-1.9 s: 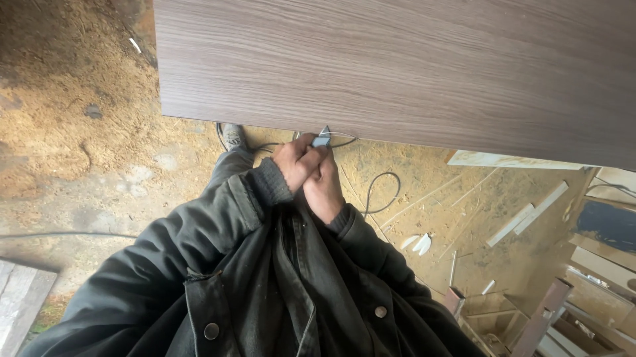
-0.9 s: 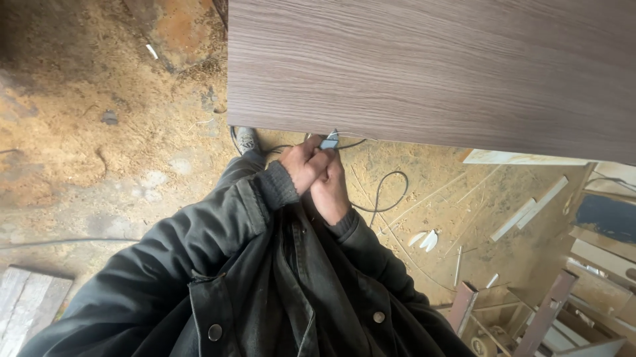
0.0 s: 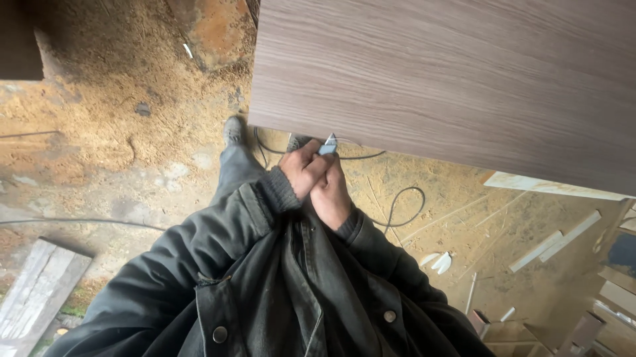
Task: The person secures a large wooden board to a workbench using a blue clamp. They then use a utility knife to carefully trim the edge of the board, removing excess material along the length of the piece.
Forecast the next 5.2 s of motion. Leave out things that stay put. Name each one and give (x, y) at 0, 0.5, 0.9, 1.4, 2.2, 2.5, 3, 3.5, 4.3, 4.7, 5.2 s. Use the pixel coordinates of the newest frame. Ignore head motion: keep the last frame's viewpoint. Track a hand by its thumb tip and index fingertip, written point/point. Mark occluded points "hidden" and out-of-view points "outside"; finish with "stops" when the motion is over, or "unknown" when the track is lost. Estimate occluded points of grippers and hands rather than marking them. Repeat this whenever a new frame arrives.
gray utility knife: (327, 150) (320, 148) (320, 147) (316, 150) (294, 169) (303, 187) (318, 204) (397, 209) (463, 145) (460, 117) (471, 123)
left hand: (328, 162)/(326, 159) (319, 154)/(320, 148) (318, 154)/(317, 152) (316, 161)/(318, 155) (297, 164)/(301, 161) (278, 158)/(280, 167) (274, 121)/(249, 99) (346, 150)/(356, 116) (458, 63)/(493, 26) (475, 59)/(506, 30) (487, 58)/(523, 29)
right hand: (313, 168)/(312, 158) (305, 163)/(306, 152) (304, 164)/(305, 152) (303, 167)/(302, 159) (294, 173)/(293, 165) (308, 171)/(303, 171) (323, 196)/(316, 196) (402, 202)/(394, 199) (471, 139)/(461, 140) (465, 112)/(458, 114) (479, 116)/(468, 117)

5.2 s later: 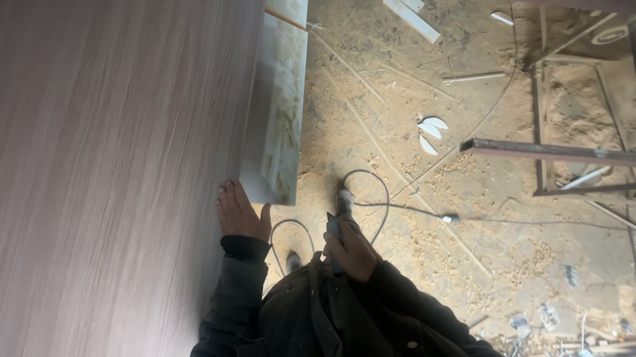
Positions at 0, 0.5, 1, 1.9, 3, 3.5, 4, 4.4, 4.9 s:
gray utility knife: (335, 240) (380, 210) (394, 183) (338, 132) (304, 63) (287, 61) (275, 60) (271, 60) (267, 63)
left hand: (268, 203)/(234, 182) (261, 179)/(220, 159) (276, 125)/(238, 96) (271, 109)/(224, 83) (271, 94)/(267, 87) (263, 86)/(257, 78) (261, 84)/(254, 77) (261, 87)/(255, 79) (264, 92)/(253, 83)
right hand: (326, 236)/(329, 236) (376, 201)/(375, 204) (390, 175)/(389, 180) (330, 129)/(331, 134) (289, 49)/(291, 62) (270, 50)/(271, 63) (259, 52)/(267, 66) (256, 55)/(265, 68) (258, 60)/(266, 71)

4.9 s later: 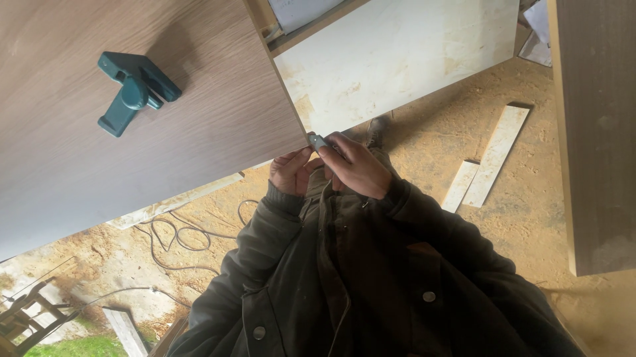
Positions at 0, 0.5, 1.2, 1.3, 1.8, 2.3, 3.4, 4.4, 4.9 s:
gray utility knife: (327, 155) (330, 162) (334, 168) (335, 168) (334, 172) (335, 175) (333, 176) (331, 174) (327, 172)
left hand: (305, 152)/(305, 138) (311, 158)/(311, 141) (318, 163)/(321, 143) (319, 163)/(319, 142) (319, 163)/(324, 139) (320, 165)/(326, 136) (317, 161)/(320, 140) (317, 161)/(323, 136) (315, 156)/(318, 142)

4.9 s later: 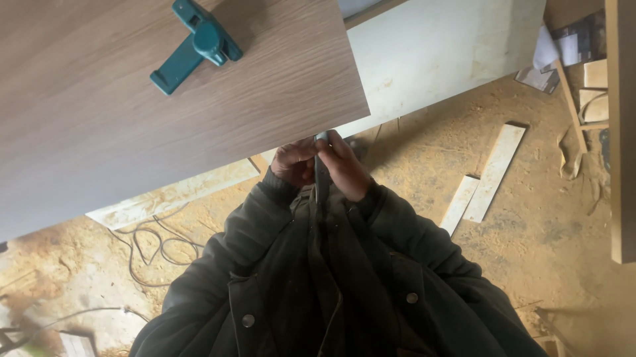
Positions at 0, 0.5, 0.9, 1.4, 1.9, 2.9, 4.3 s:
gray utility knife: (322, 167) (310, 168) (307, 169) (305, 167) (303, 169) (298, 172) (293, 175)
left hand: (310, 151)/(313, 139) (312, 162)/(307, 129) (311, 160)/(308, 129) (312, 159)/(305, 128) (308, 160)/(301, 126) (305, 165)/(300, 129) (300, 166)/(300, 129)
right hand: (318, 142)/(312, 146) (304, 140)/(299, 141) (304, 138)/(297, 139) (298, 139)/(293, 143) (297, 137)/(291, 141) (294, 141)/(288, 147) (288, 144)/(282, 150)

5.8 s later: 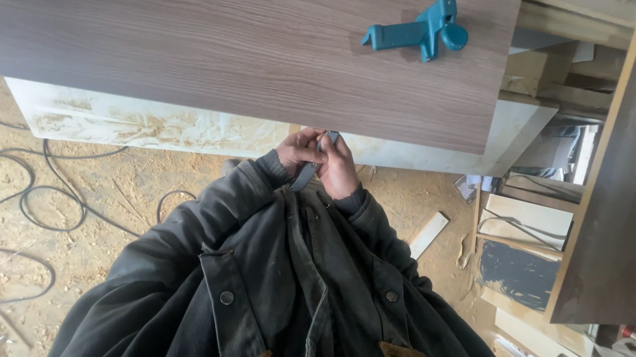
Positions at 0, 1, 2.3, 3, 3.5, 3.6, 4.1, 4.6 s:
gray utility knife: (312, 165) (309, 165) (306, 163) (299, 161) (298, 164) (298, 162) (294, 162) (292, 163)
left hand: (321, 161)/(332, 134) (318, 159)/(328, 133) (316, 159)/(327, 134) (308, 160)/(322, 132) (308, 158)/(321, 132) (308, 159)/(321, 132) (304, 159)/(317, 132) (303, 159)/(317, 131)
right hand: (328, 136)/(318, 137) (323, 137)/(314, 136) (321, 136)/(312, 139) (314, 136)/(306, 134) (312, 138)/(301, 138) (314, 133)/(302, 134) (310, 135)/(300, 134) (308, 136)/(298, 136)

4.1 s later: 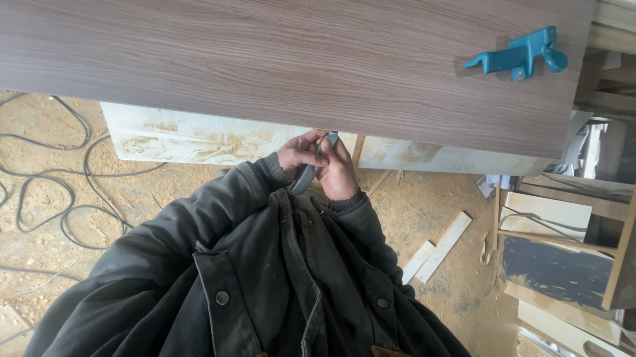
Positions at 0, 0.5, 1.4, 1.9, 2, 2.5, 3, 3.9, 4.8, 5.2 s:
gray utility knife: (312, 167) (310, 168) (306, 167) (306, 165) (306, 164) (305, 167) (302, 165) (295, 165) stops
left hand: (322, 163)/(335, 136) (322, 164)/(335, 135) (316, 164)/(327, 135) (314, 163)/(326, 135) (314, 162)/(326, 134) (312, 161)/(325, 133) (313, 162)/(324, 136) (305, 164)/(318, 137) stops
right hand: (329, 139)/(318, 139) (327, 140)/(317, 141) (322, 138)/(312, 141) (320, 136)/(311, 135) (320, 137)/(310, 134) (319, 138)/(308, 137) (321, 136)/(310, 134) (311, 138)/(299, 137) (309, 138)/(301, 133) (310, 140)/(300, 140)

